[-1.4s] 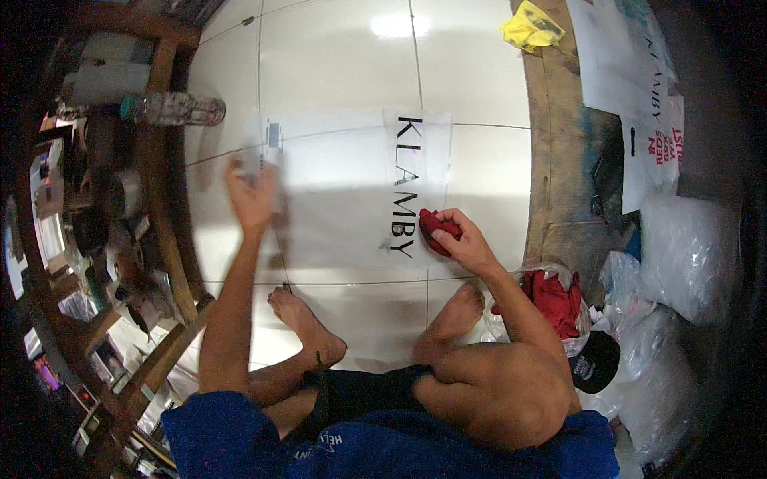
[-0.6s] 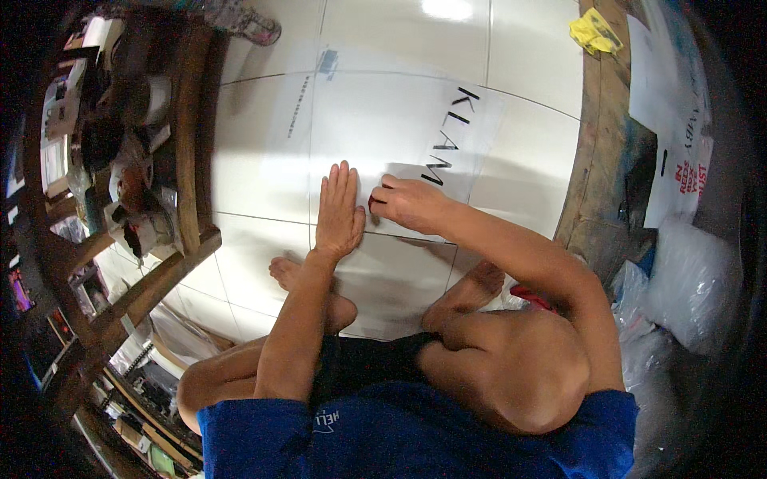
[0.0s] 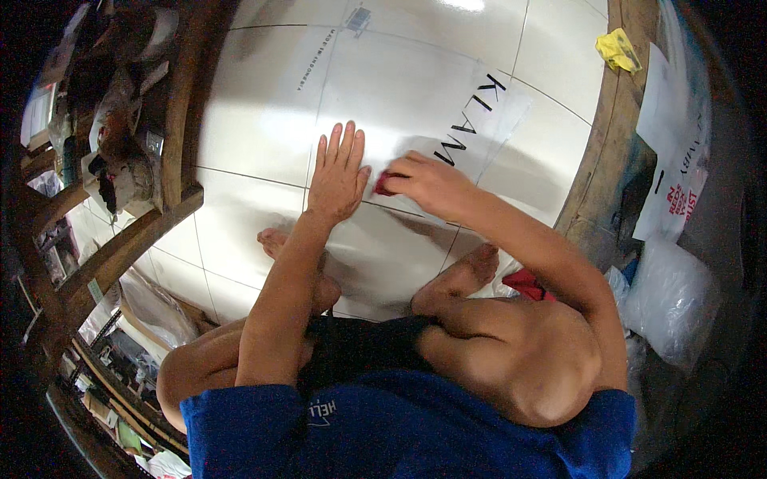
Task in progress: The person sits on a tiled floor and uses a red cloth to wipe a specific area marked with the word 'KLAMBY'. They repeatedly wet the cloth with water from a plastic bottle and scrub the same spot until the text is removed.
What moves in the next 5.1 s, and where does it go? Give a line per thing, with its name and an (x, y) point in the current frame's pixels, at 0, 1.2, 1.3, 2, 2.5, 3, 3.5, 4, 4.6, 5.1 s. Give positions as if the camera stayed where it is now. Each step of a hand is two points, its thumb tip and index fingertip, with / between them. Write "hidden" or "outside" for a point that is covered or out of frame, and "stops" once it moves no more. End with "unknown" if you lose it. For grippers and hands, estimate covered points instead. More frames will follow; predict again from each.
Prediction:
red cloth: (385, 183) (397, 198) (426, 224) (424, 180) (420, 186) (408, 190) (406, 180) (478, 80) (475, 80) (493, 90)
right hand: (411, 197)/(401, 192) (415, 204)/(407, 198) (435, 236)/(429, 230) (433, 190)/(431, 180) (431, 177)/(437, 175) (416, 182)/(421, 184) (417, 185)/(419, 176) (476, 95)/(476, 88) (475, 97)/(474, 89) (491, 106)/(495, 100)

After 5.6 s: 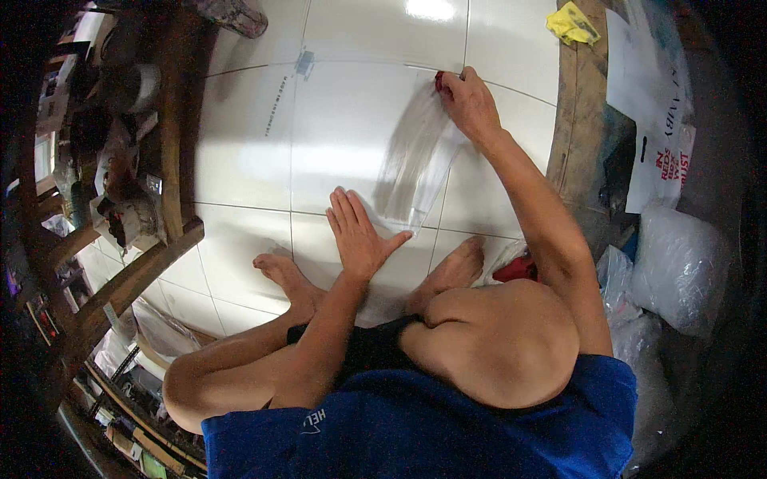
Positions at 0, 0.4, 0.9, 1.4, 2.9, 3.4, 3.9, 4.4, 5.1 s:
translucent printed plastic bag: hidden (350, 144) (348, 142) (350, 142) (346, 135) (342, 139) (376, 144) (345, 151) (345, 151)
red cloth: (442, 81) (387, 136) (457, 117) (383, 210) (461, 90) (569, 185) stops
red cloth: hidden hidden hidden hidden (581, 282) (581, 282) (579, 293) (657, 357) (442, 235)
right hand: (440, 99)/(441, 92) (393, 144)/(392, 138) (459, 109)/(456, 105) (384, 221)/(387, 209) (455, 103)/(455, 105) (583, 223)/(591, 221) (564, 284)/(561, 282) (658, 307)/(644, 291) (445, 227)/(433, 198)

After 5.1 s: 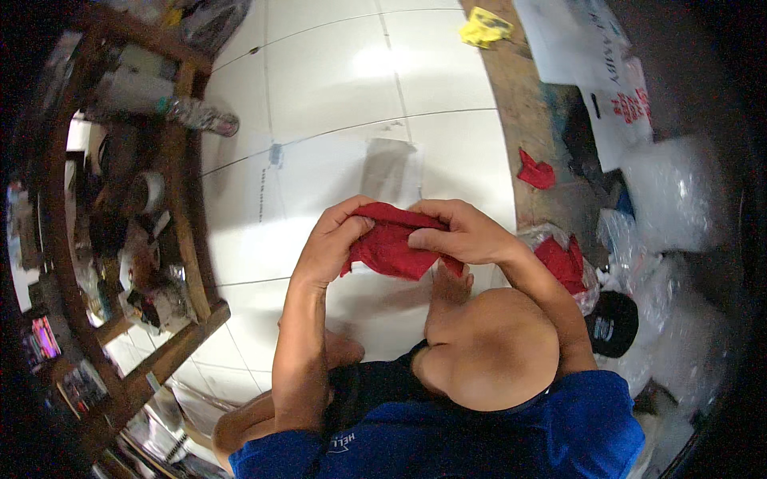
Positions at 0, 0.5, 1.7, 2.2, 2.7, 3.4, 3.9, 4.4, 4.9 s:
red cloth: (395, 242) (365, 234) (372, 137) (352, 147) (349, 177) (337, 173) (319, 182) (283, 136) (349, 149)
plastic bottle with teal cap: (200, 116) (200, 116) (197, 106) (281, 184) (268, 198) (227, 200) (215, 223) (212, 172) (193, 132)
left hand: (370, 221)/(387, 210) (385, 237)/(391, 223) (225, 111)/(198, 104) (286, 205)/(269, 163) (268, 209)/(271, 169) (251, 198)/(250, 166) (242, 211)/(232, 181) (232, 182)/(194, 170) (211, 124)/(195, 129)
right hand: (412, 242)/(402, 224) (383, 224)/(382, 219) (404, 116)/(403, 118) (369, 136)/(362, 132) (360, 160)/(349, 156) (343, 149)/(329, 141) (324, 152)/(314, 148) (288, 112)/(277, 108) (380, 127)/(365, 123)

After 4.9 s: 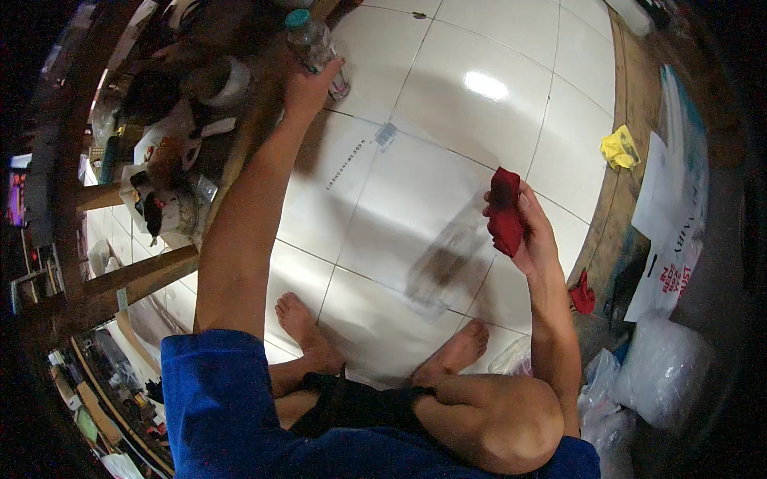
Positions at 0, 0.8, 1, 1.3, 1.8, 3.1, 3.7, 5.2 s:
translucent printed plastic bag: (405, 216) (402, 217) (401, 215) (406, 222) (408, 220) (394, 223) (390, 227) (376, 234)
red cloth: (505, 212) (409, 265) (387, 267) (403, 291) (391, 280) (398, 305) (421, 267) (423, 234)
plastic bottle with teal cap: (315, 53) (335, 90) (335, 90) (335, 90) (335, 90) (335, 90) (335, 90) hidden
left hand: (341, 59)/(314, 49) (367, 259)/(370, 235) (372, 265)/(373, 236) (378, 270)/(372, 236) (376, 269)/(371, 236) (409, 316)/(368, 274) (405, 323)/(363, 281) (402, 330)/(359, 290)
right hand: (522, 196)/(503, 175) (423, 269)/(415, 261) (406, 274)/(399, 269) (418, 298)/(414, 294) (410, 289)/(404, 285) (412, 313)/(407, 306) (434, 281)/(429, 272) (428, 248)/(430, 243)

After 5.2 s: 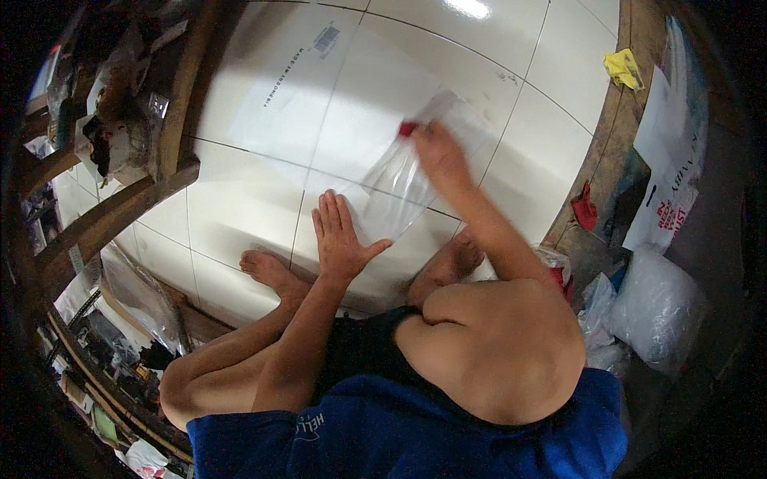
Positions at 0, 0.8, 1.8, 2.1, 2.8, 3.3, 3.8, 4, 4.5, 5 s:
translucent printed plastic bag: (354, 132) (351, 131) (359, 134) (357, 129) (359, 125) (358, 126) (336, 144) (334, 143) (325, 157) (328, 158)
red cloth: (409, 129) (439, 80) (388, 196) (398, 188) (355, 190) (404, 98) (401, 86) (406, 84) (400, 83) (369, 148)
left hand: (390, 242)/(338, 197) (389, 241)/(338, 197) (387, 248)/(336, 202) (373, 233)/(324, 193) (375, 233)/(323, 192) (375, 232)/(321, 193) (372, 242)/(317, 204) (371, 242)/(312, 206) (366, 249)/(307, 217) unknown
right hand: (415, 144)/(417, 140) (431, 97)/(433, 91) (385, 177)/(373, 169) (388, 180)/(386, 171) (369, 205)/(362, 195) (403, 120)/(398, 107) (407, 108)/(398, 95) (408, 106)/(398, 93) (410, 105)/(398, 92) (383, 165)/(373, 155)

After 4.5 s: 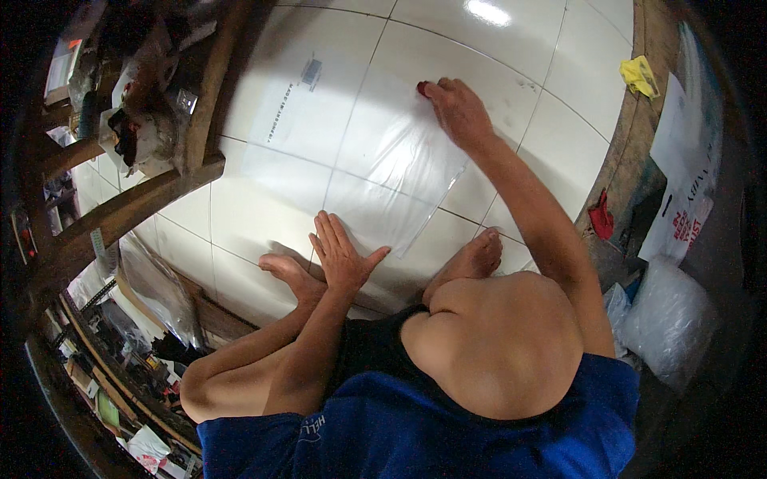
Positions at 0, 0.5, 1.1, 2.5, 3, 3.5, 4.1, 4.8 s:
red cloth: (424, 89) (393, 151) (415, 155) (394, 99) (480, 145) (468, 141) (467, 150) (454, 174)
right hand: (433, 110)/(422, 98) (407, 168)/(397, 159) (426, 174)/(416, 164) (397, 108)/(396, 98) (480, 137)/(484, 130) (468, 135)/(470, 128) (464, 145)/(465, 134) (453, 169)/(458, 166)

